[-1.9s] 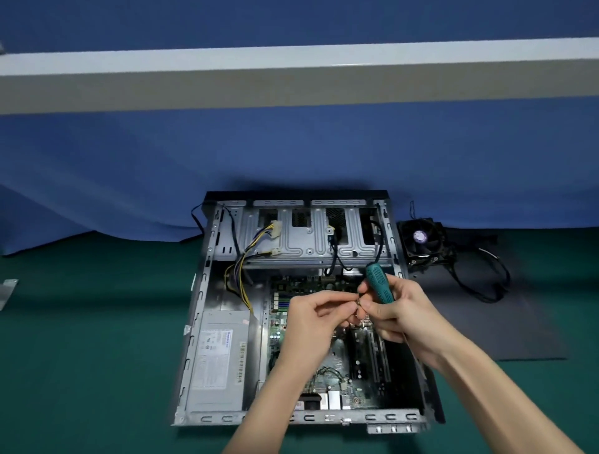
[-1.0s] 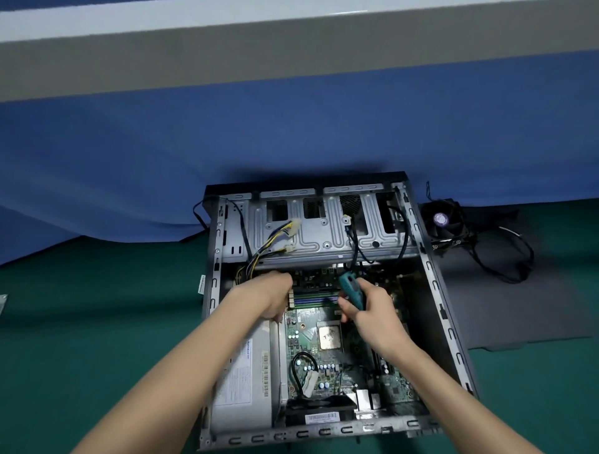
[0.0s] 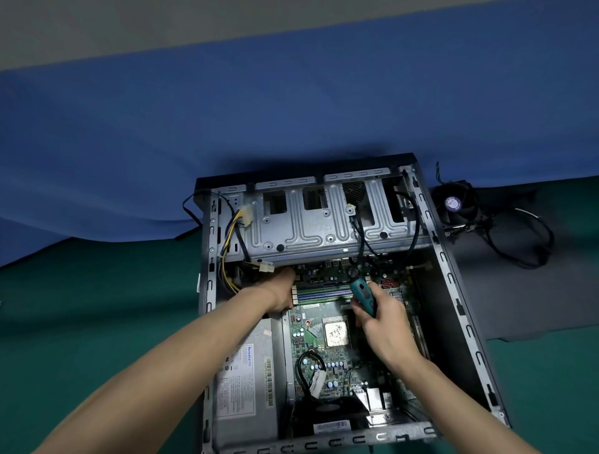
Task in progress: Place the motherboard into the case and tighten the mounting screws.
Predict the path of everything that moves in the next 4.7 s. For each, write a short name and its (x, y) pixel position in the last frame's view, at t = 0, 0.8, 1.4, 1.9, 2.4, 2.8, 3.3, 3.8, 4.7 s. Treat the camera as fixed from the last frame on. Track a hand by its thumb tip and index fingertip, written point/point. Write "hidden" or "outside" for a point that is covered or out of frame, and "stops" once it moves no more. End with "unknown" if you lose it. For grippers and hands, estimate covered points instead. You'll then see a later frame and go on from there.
teal-handled screwdriver: (364, 297) (364, 296) (366, 296) (367, 297) (378, 287) (333, 313) (319, 319) (316, 322) (297, 288)
left hand: (286, 302)/(289, 291) (288, 296)/(290, 284) (287, 295)/(289, 285) (286, 297)/(287, 281) (286, 302)/(284, 282) (290, 297)/(282, 280) (290, 300)/(284, 278) (291, 298)/(284, 276) (273, 298)/(289, 291)
right hand: (352, 305)/(352, 291) (351, 305)/(352, 293) (351, 305)/(353, 296) (351, 303)/(355, 298) (364, 279)/(363, 306) (314, 312)/(314, 312) (302, 319)/(301, 312) (300, 324)/(300, 312) (277, 279)/(301, 308)

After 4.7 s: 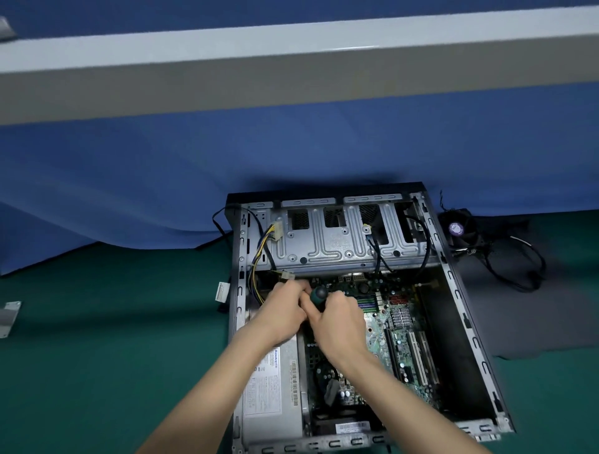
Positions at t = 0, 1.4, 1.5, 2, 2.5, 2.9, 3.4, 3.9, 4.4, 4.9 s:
left hand: (294, 307)/(310, 301) (306, 318)/(322, 308) (294, 307)/(320, 305) (303, 314)/(319, 311) (294, 306)/(318, 298) (308, 320)/(324, 307) (294, 308)/(316, 302) (294, 306)/(309, 309) (300, 311)/(318, 302) (296, 309)/(316, 297)
right hand: (301, 289)/(323, 316) (300, 283)/(331, 291) (297, 289)/(326, 288) (299, 284)/(323, 288) (300, 292)/(321, 287) (302, 290)/(331, 298) (300, 295)/(322, 288) (299, 288)/(327, 293) (298, 287)/(325, 291) (303, 291)/(322, 290)

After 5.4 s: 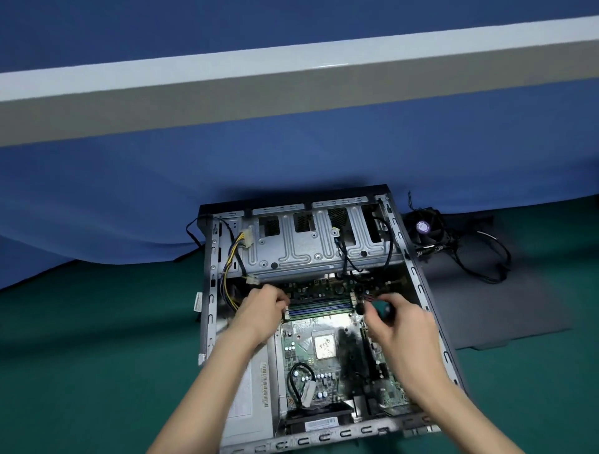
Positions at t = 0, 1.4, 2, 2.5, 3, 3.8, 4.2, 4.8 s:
teal-handled screwdriver: (378, 308) (380, 303) (375, 302) (371, 302) (370, 302) (367, 287) (368, 283) (367, 281)
left hand: (282, 300)/(289, 299) (376, 318)/(380, 289) (364, 311)/(372, 300) (368, 309)/(378, 295) (382, 314)/(373, 287) (352, 302)/(364, 286) (355, 307)/(370, 301) (350, 301)/(367, 293)
right hand: (365, 302)/(371, 304) (404, 314)/(381, 286) (398, 315)/(379, 295) (379, 301)/(373, 291) (393, 307)/(373, 291) (355, 296)/(386, 296) (354, 279)/(383, 283) (355, 281)/(376, 274)

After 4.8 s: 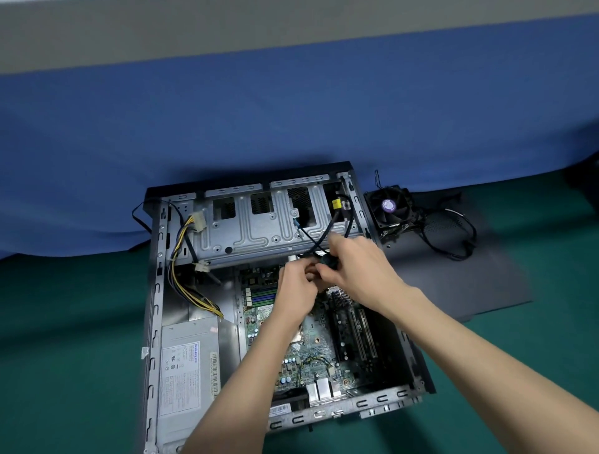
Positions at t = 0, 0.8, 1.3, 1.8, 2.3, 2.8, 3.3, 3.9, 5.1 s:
teal-handled screwdriver: (328, 262) (332, 265) (339, 266) (336, 270) (334, 266) (335, 262) (364, 259) (479, 284) (405, 245)
left hand: (312, 284)/(328, 275) (313, 288)/(327, 288) (324, 293)/(335, 281) (318, 289)/(329, 285) (314, 287)/(327, 274) (322, 293)/(332, 281) (294, 297)/(306, 283) (336, 311)/(344, 302) (381, 278)/(389, 283)
right hand: (314, 263)/(335, 255) (313, 259)/(346, 266) (315, 263)/(345, 261) (316, 270)/(339, 263) (314, 269)/(345, 266) (311, 258)/(347, 261) (342, 252)/(354, 253) (456, 236)/(456, 259) (354, 215)/(355, 228)

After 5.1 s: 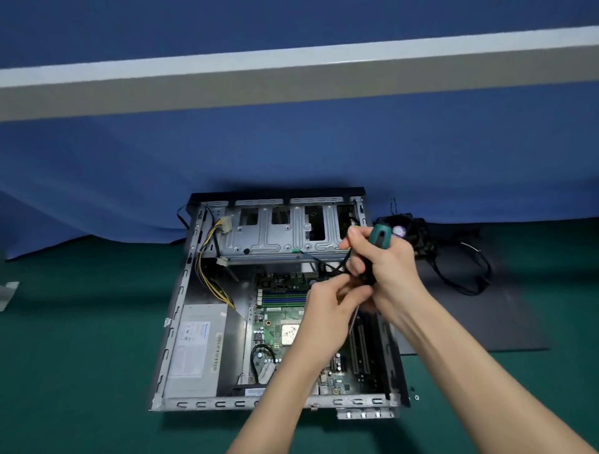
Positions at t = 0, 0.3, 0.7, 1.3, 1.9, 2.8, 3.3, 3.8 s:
teal-handled screwdriver: (373, 255) (313, 285) (274, 268) (273, 278) (268, 282) (307, 331) (296, 340) (296, 340)
black cable bunch with colored connectors: (341, 263) (341, 263) (341, 263) (341, 263) (341, 263) (341, 263) (347, 253) (308, 247)
small silver screw: hidden hidden (302, 286) (297, 302) (296, 304) (326, 297) (328, 294) (331, 291)
left hand: (368, 289)/(374, 294) (307, 307)/(311, 320) (300, 294)/(301, 291) (301, 310)/(306, 303) (304, 316)/(297, 313) (297, 342)/(292, 335) (347, 283)/(327, 260) (307, 262)/(294, 255)
right hand: (347, 230)/(347, 241) (346, 241)/(342, 243) (296, 287)/(294, 292) (296, 306)/(296, 300) (299, 308)/(298, 301) (331, 295)/(329, 298) (347, 301)/(338, 297) (334, 288)/(336, 291)

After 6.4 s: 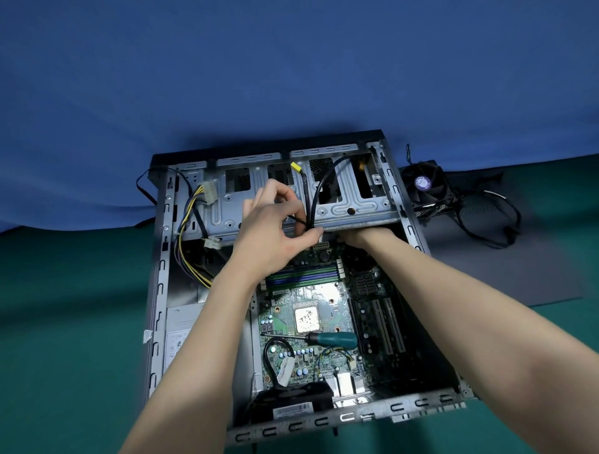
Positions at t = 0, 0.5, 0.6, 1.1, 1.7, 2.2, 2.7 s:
teal-handled screwdriver: (326, 340) (322, 346) (321, 345) (356, 305) (395, 279) (384, 267) (382, 261)
black cable bunch with colored connectors: (310, 212) (310, 212) (311, 214) (318, 222) (293, 220) (305, 230) (307, 234)
left hand: (325, 226)/(300, 233) (323, 228)/(296, 211) (320, 231)/(289, 214) (299, 268)/(313, 242) (312, 229)/(315, 220) (325, 249)/(325, 245) (333, 238)/(328, 230)
right hand: (338, 232)/(342, 219) (333, 355)/(337, 330) (341, 351)/(332, 329) (349, 304)/(359, 299) (369, 273)/(382, 281) (364, 281)/(374, 273) (358, 267)/(364, 259)

